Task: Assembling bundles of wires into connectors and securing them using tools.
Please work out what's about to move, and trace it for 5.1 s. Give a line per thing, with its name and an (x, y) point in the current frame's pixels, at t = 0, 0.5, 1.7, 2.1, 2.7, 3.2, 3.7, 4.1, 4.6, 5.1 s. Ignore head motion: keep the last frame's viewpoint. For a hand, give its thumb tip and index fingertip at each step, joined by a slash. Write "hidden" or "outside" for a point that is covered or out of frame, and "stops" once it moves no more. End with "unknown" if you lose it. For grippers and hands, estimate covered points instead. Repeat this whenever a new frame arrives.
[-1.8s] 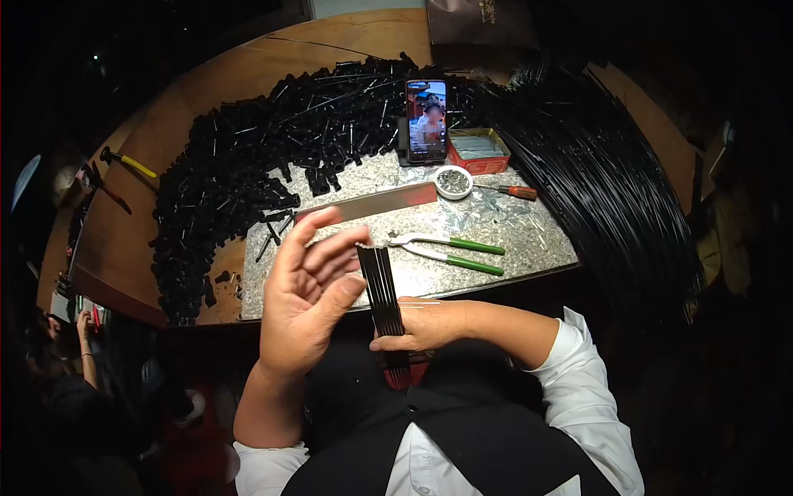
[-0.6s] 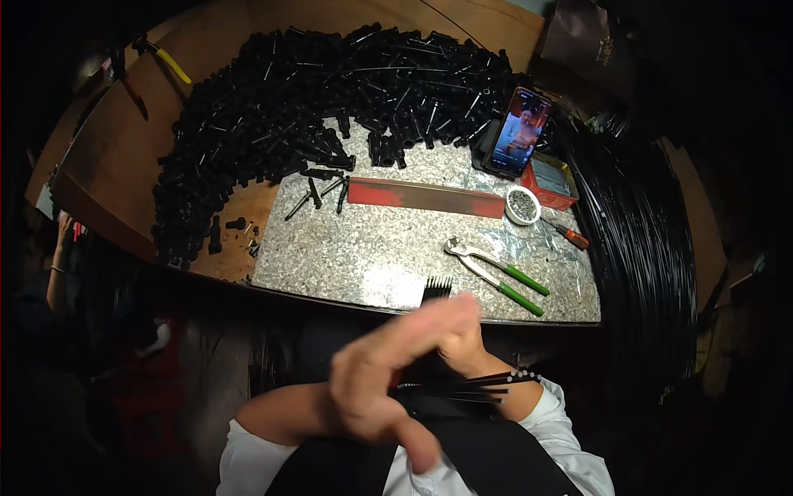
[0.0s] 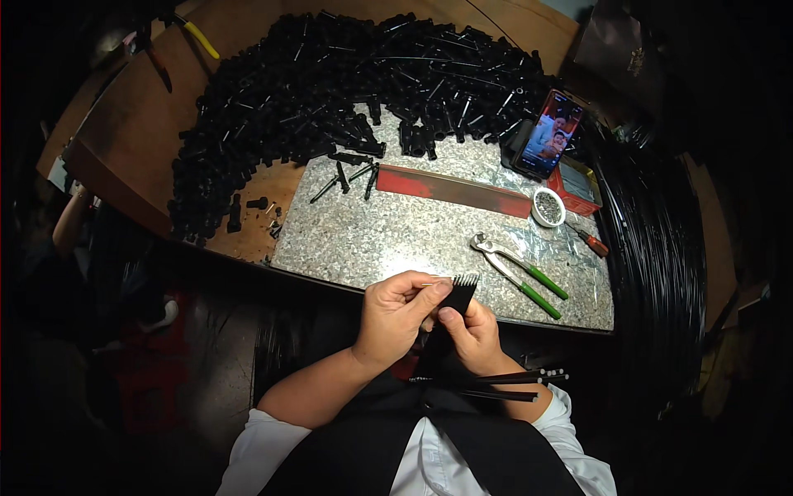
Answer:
slim black plastic connector: hidden hidden (429, 250) (437, 256) (437, 263) (433, 263) stops
left hand: (437, 290)/(441, 280) (274, 191)/(261, 183) (420, 248)/(430, 224) (430, 254)/(442, 233) (427, 269)/(440, 253) (434, 283)/(433, 264) (428, 282)/(436, 263) (428, 286)/(436, 264) (425, 282)/(434, 269) (416, 274)/(439, 272)
right hand: (442, 310)/(432, 306) (444, 305)/(433, 316) (441, 301)/(430, 313) (439, 302)/(428, 314) (436, 307)/(427, 312) (430, 311)/(427, 310) (427, 314)/(423, 301) (425, 315)/(419, 307) (420, 313)/(415, 308) (420, 312)/(422, 321)

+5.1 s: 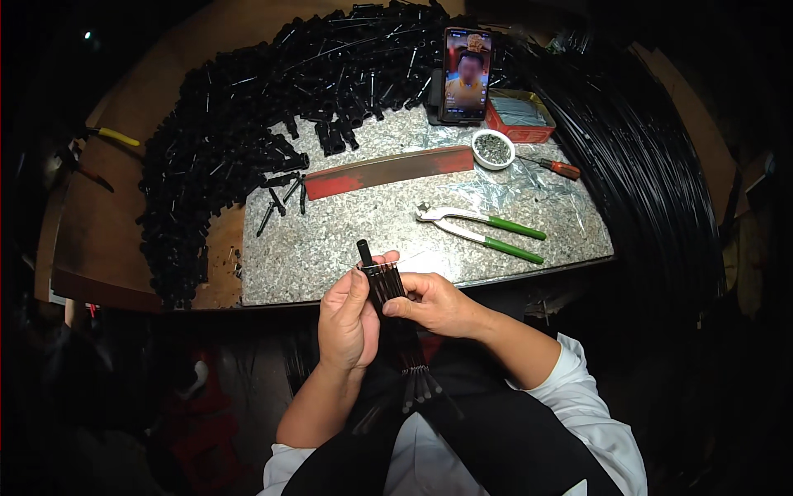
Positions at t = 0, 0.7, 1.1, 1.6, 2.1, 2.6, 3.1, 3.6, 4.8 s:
slim black plastic connector: (367, 258) (363, 259) (367, 260) (365, 254) (373, 252) (374, 249) (386, 249) (390, 255) (379, 253)
black plastic sleeve connector: hidden hidden hidden hidden hidden hidden (389, 159) (371, 225) (374, 223)
left hand: (355, 272)/(382, 260) (351, 273)/(379, 257) (353, 274)/(383, 260) (353, 265)/(385, 265) (363, 265)/(396, 246) (363, 261)/(394, 239) (373, 265)/(404, 242) (374, 261)/(408, 251) (366, 262)/(396, 253)
right hand: (381, 305)/(390, 311) (378, 304)/(393, 315) (379, 303)/(389, 315) (386, 308)/(399, 305) (379, 146)/(389, 143) (372, 134)/(378, 123) (400, 124)/(389, 123) (372, 218)/(355, 192) (376, 252)/(369, 201)

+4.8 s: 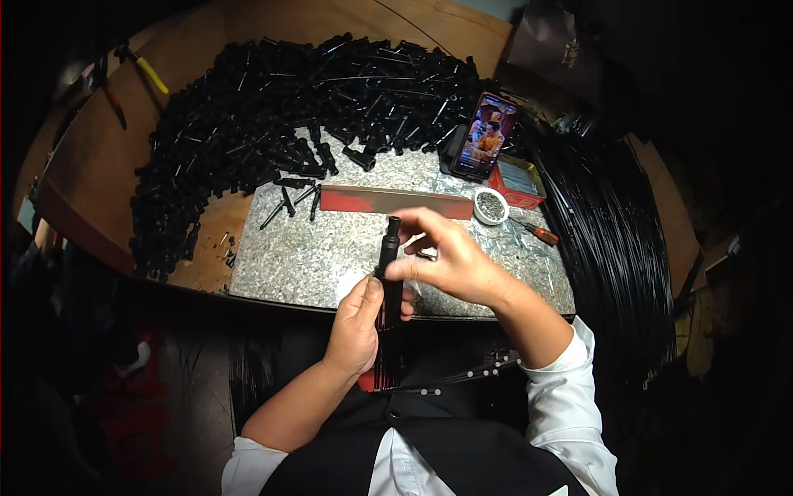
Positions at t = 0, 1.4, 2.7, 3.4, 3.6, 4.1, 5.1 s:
bundle of black wire ribs: (388, 332) (379, 334) (357, 319) (287, 268) (277, 272) (278, 273) (284, 266)
slim black plastic connector: (385, 273) (365, 282) hidden hidden hidden hidden hidden
black plastic sleeve connector: (390, 244) (364, 249) (348, 263) (298, 228) (287, 236) stops
left hand: (373, 278)/(400, 276) (354, 285)/(379, 269) (344, 288)/(380, 271) (300, 268)/(300, 251) (302, 272)/(295, 258) (305, 274)/(296, 258) (324, 273)/(282, 231)
right hand: (391, 270)/(392, 224) (375, 300)/(379, 315) (372, 302)/(374, 318) (320, 282)/(336, 287) (312, 289)/(330, 292) (314, 300)/(336, 296) (313, 277)/(327, 283)

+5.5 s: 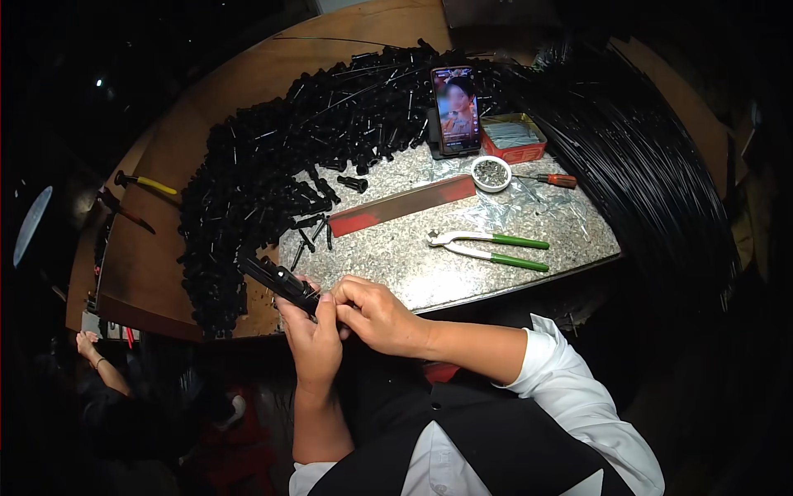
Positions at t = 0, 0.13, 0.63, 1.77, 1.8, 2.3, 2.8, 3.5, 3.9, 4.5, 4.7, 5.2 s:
bundle of black wire ribs: (297, 298) (297, 299) (297, 304) (303, 312) (304, 312) (313, 320) (319, 318) (326, 325) (322, 326) (317, 318) (329, 314) (338, 306)
black plastic sleeve connector: (294, 284) (293, 286) (301, 293) (303, 303) (304, 302) (312, 316) (320, 315) (326, 321) (325, 321) (321, 314) (330, 310) (339, 301)
green-handled pincers: (487, 248) (487, 248) hidden (482, 244) (482, 244) (443, 272) (428, 286) (431, 321) (438, 353) (431, 336) (432, 325) (441, 317)
left hand: (324, 295)/(302, 276) (324, 299)/(305, 283) (332, 299)/(316, 294) (348, 306)/(339, 309) (349, 306)/(341, 309) (373, 330)/(347, 309) (374, 343)/(343, 294) (372, 363)/(363, 307) (381, 357)/(374, 319) (372, 353)/(363, 313) (377, 355)/(367, 308) (386, 345)/(370, 294)
right hand: (333, 307)/(340, 309) (335, 308)/(341, 313) (337, 310)/(344, 309) (492, 263)/(506, 251) (491, 262)/(505, 250) (473, 275)/(480, 259) (452, 288)/(454, 265) (472, 322)/(465, 308) (463, 389)/(449, 355) (452, 362)/(449, 332) (459, 337)/(463, 334) (457, 345)/(447, 316)

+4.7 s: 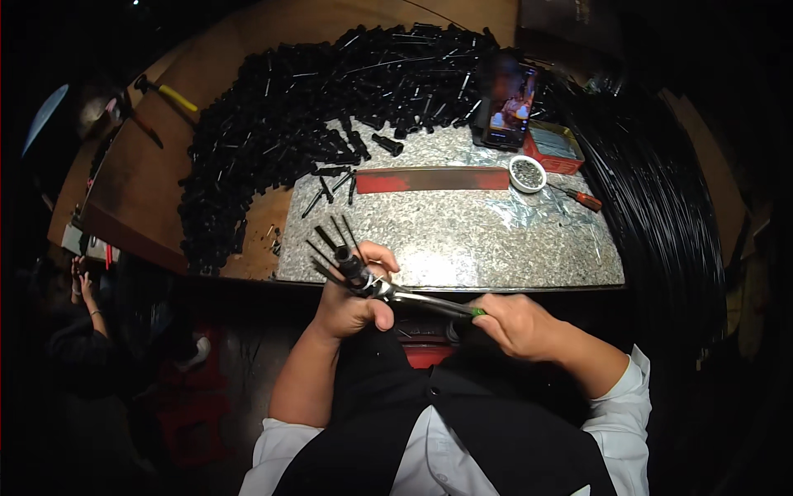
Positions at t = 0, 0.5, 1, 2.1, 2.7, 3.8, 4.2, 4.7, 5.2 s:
bundle of black wire ribs: (349, 270) (361, 263) (361, 266) (382, 282) (340, 250) (390, 282) (392, 285) (391, 278) (340, 266)
black plastic sleeve connector: (352, 265) (363, 258) (363, 264) (387, 280) (344, 250) (394, 284) (398, 289) (396, 282) (346, 267)
green-handled pincers: (446, 306) (455, 300) (456, 305) (475, 304) (475, 295) (430, 256) (435, 254) (452, 245) (468, 231)
left hand: (395, 325)/(388, 273) (407, 315)/(393, 259) (416, 319)/(387, 254) (434, 330)/(395, 281) (354, 288)/(370, 266) (425, 329)/(407, 295) (425, 331)/(410, 301) (430, 316)/(410, 293) (390, 315)/(373, 274)
right hand: (473, 324)/(475, 322) (467, 332)/(463, 301) (468, 326)/(476, 319) (500, 304)/(516, 286) (491, 323)/(494, 290) (428, 302)/(444, 274) (432, 300)/(443, 276) (431, 302)/(438, 273) (484, 279)/(501, 258)

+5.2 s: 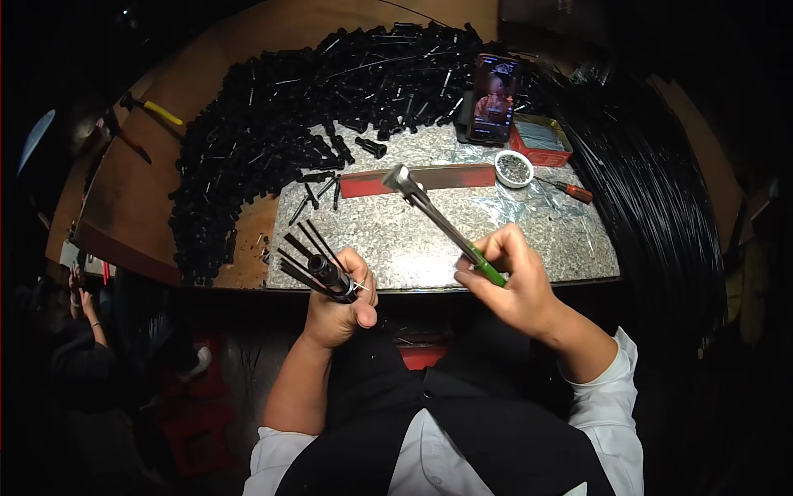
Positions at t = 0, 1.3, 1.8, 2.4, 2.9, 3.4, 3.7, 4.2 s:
bundle of black wire ribs: (322, 273) (351, 271) (366, 320) (356, 301) (372, 293) (384, 291) (367, 284) (359, 283)
black plastic sleeve connector: (327, 273) (356, 265) (374, 319) (364, 301) (379, 292) (389, 289) (372, 280) (362, 279)
green-handled pincers: (451, 231) (462, 276) (468, 355) (453, 342) (463, 327) (460, 310) (450, 313) (474, 273)
left hand: (372, 320)/(356, 279) (404, 320)/(372, 276) (395, 369)/(409, 314) (392, 356)/(403, 304) (412, 344)/(415, 298) (419, 343)/(411, 287) (402, 336)/(405, 284) (403, 324)/(391, 271)
right hand: (470, 278)/(486, 257) (502, 271)/(515, 269) (502, 391)/(493, 382) (480, 381)/(480, 351) (487, 364)/(489, 338) (491, 330)/(467, 304) (454, 334)/(465, 318) (481, 284)/(490, 276)

